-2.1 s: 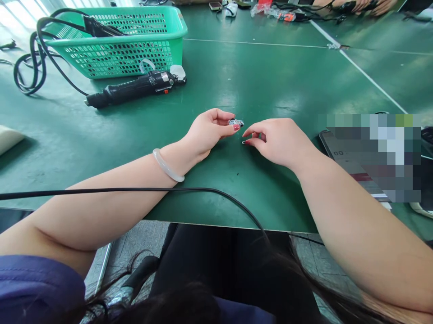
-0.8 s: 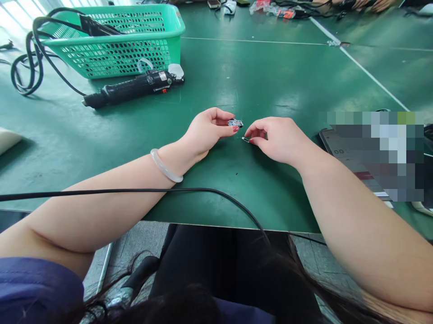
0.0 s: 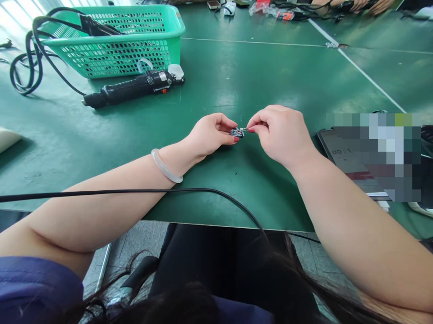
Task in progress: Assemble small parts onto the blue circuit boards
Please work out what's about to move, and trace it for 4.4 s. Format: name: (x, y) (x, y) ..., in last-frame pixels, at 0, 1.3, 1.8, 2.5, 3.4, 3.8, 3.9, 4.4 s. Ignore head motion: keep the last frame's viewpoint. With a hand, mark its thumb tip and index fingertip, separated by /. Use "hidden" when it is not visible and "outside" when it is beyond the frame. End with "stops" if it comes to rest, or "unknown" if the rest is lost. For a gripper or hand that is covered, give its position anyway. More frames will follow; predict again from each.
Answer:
small blue circuit board: (237, 132) (238, 131) (238, 130) (235, 127) (132, 121) (126, 134) (126, 135) (135, 127)
left hand: (238, 143)/(235, 128) (240, 142)/(235, 127) (239, 142)/(235, 118) (237, 133)/(237, 119) (144, 128)/(139, 122) (139, 136)/(127, 135) (138, 137)/(129, 137) (147, 129)/(148, 125)
right hand: (254, 124)/(246, 133) (244, 136)/(238, 131) (243, 133)/(240, 132) (239, 132)/(237, 129) (231, 128)/(240, 125) (233, 125)/(239, 125) (234, 124)/(239, 125) (236, 124)/(237, 129)

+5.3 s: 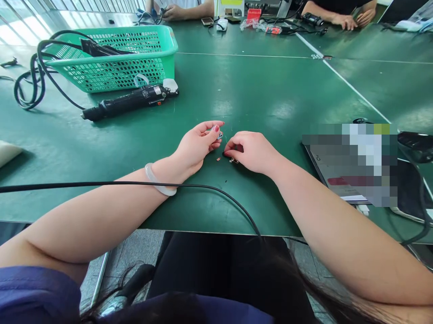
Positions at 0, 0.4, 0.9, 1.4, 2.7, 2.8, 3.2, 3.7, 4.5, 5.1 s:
small blue circuit board: (218, 134) (221, 136) (226, 139) (225, 139) (224, 138) (224, 138) (225, 138) (226, 138) (220, 137) (226, 140)
thin metal strip: (235, 161) (235, 161) (235, 161) (235, 161) (235, 161) (235, 161) (235, 161) (235, 161) (236, 161) (233, 140)
tiny black piece: hidden (238, 131) (230, 136) (229, 138) (228, 138) (229, 137) (230, 136) (230, 137) hidden hidden
left hand: (220, 128)/(225, 125) (220, 138)/(228, 129) (228, 150)/(235, 129) (227, 149)/(235, 130) (228, 148)/(232, 134) (228, 148)/(232, 135) (228, 149)/(235, 133) (229, 148)/(235, 132) (221, 137)/(223, 132) (226, 140)/(228, 132)
right hand: (227, 152)/(227, 155) (238, 132)/(231, 129) (231, 136)/(232, 142) (233, 137)/(233, 145) (231, 140)/(228, 142) (232, 139)/(228, 141) (232, 138)/(230, 142) (231, 139)/(232, 143) (233, 159)/(236, 158) (234, 143)/(239, 141)

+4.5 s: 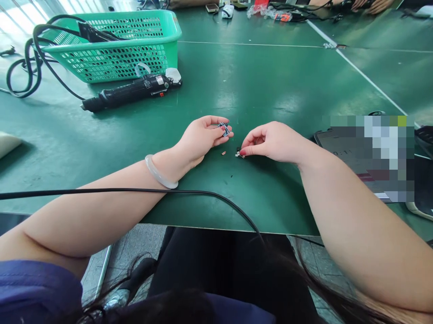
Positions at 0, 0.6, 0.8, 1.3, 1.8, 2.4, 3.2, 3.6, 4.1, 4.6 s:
small blue circuit board: (225, 130) (231, 132) (231, 130) (225, 128) (225, 129) (226, 129) (229, 133) (232, 139) (231, 140) (226, 125)
tiny silver clip: (237, 155) (237, 155) (237, 155) (237, 155) (236, 157) (241, 151) (247, 145) (243, 138) (231, 138) hidden
thin metal strip: (242, 155) (240, 132) (241, 132) hidden hidden hidden hidden hidden hidden hidden
left hand: (226, 129)/(229, 123) (232, 133)/(234, 123) (232, 132)/(236, 123) (229, 135)/(225, 125) (230, 137)/(225, 127) (232, 138)/(226, 128) (235, 141)/(229, 130) (237, 148)/(232, 136) (240, 150)/(233, 141) (229, 126)/(228, 121)
right hand: (238, 153)/(242, 151) (241, 135)/(245, 133) (240, 136)/(239, 131) (246, 148)/(237, 149) (239, 156)/(238, 158) (252, 142)/(248, 149) (250, 142)/(249, 146) (247, 135)/(243, 141) (240, 136)/(231, 141) (243, 148)/(238, 149)

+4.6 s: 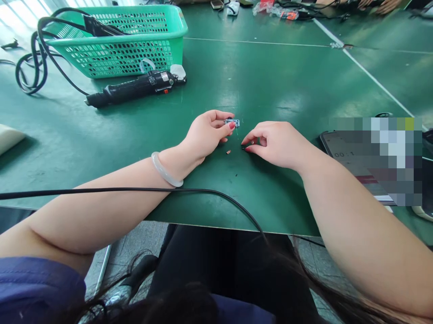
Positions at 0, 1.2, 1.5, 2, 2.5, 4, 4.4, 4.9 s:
small blue circuit board: (232, 122) (231, 124) (231, 123) (236, 132) (237, 135) (237, 130) (238, 130) (240, 131)
tiny copper piece: (229, 152) (229, 151) (231, 149) (244, 128) (242, 132) hidden hidden hidden
thin metal strip: hidden hidden hidden hidden hidden (252, 125) (249, 129) (245, 130)
left hand: (235, 124)/(234, 119) (234, 128)/(233, 120) (236, 131)/(231, 121) (244, 142)/(232, 131) (244, 144)/(233, 133) (242, 136)/(240, 128) (243, 136)/(239, 127) (248, 140)/(241, 128)
right hand: (248, 146)/(243, 147) (233, 150)/(234, 152) (234, 149)/(235, 154) (250, 128)/(247, 134) (248, 130)/(243, 137) (259, 123)/(244, 124) (250, 129)/(251, 126) (240, 131)/(246, 128)

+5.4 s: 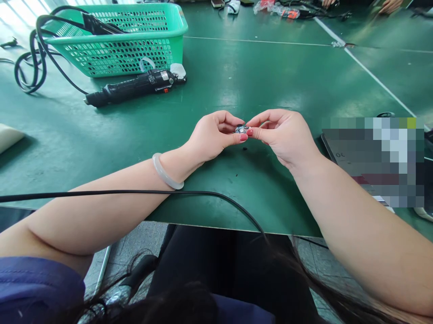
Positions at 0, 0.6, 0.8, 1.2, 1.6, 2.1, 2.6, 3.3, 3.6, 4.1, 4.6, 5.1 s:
small black pin with metal tip: (245, 148) (245, 148) (245, 148) (245, 148) (245, 148) (245, 148) (244, 149) (250, 125) (250, 125) (248, 124) (248, 125) hidden
left hand: (251, 140)/(242, 127) (254, 137)/(242, 128) (255, 137)/(242, 128) (255, 137)/(242, 126) (253, 135)/(242, 125) (251, 134)/(241, 125) (242, 129)/(236, 123) (253, 129)/(239, 126) stops
right hand: (238, 131)/(246, 128) (238, 133)/(247, 129) (239, 132)/(247, 130) (243, 129)/(246, 126) (244, 127)/(244, 126) (250, 124)/(247, 122) (246, 150)/(244, 152) (244, 118)/(254, 127) (242, 120)/(253, 126) (244, 123)/(247, 123) (246, 124)/(242, 124) (249, 126)/(244, 117)

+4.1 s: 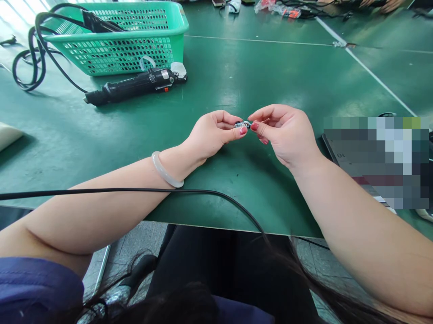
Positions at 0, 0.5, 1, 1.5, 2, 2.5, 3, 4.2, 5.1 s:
small blue circuit board: (242, 125) (243, 125) (242, 125) (243, 126) (244, 130) (245, 129) (243, 130) (238, 127) (131, 136)
left hand: (255, 131)/(240, 125) (252, 131)/(240, 125) (253, 130)/(240, 124) (253, 129)/(244, 126) (248, 126)/(245, 126) (243, 127)/(244, 127) (240, 128)/(244, 126) (236, 123)/(242, 120) (142, 137)/(140, 136)
right hand: (245, 122)/(248, 123) (248, 124)/(243, 123) (250, 125)/(245, 117) (247, 127)/(244, 125) (248, 129)/(243, 128) (248, 129)/(242, 125) (248, 130)/(242, 128) (240, 131)/(234, 116) (245, 124)/(244, 112)

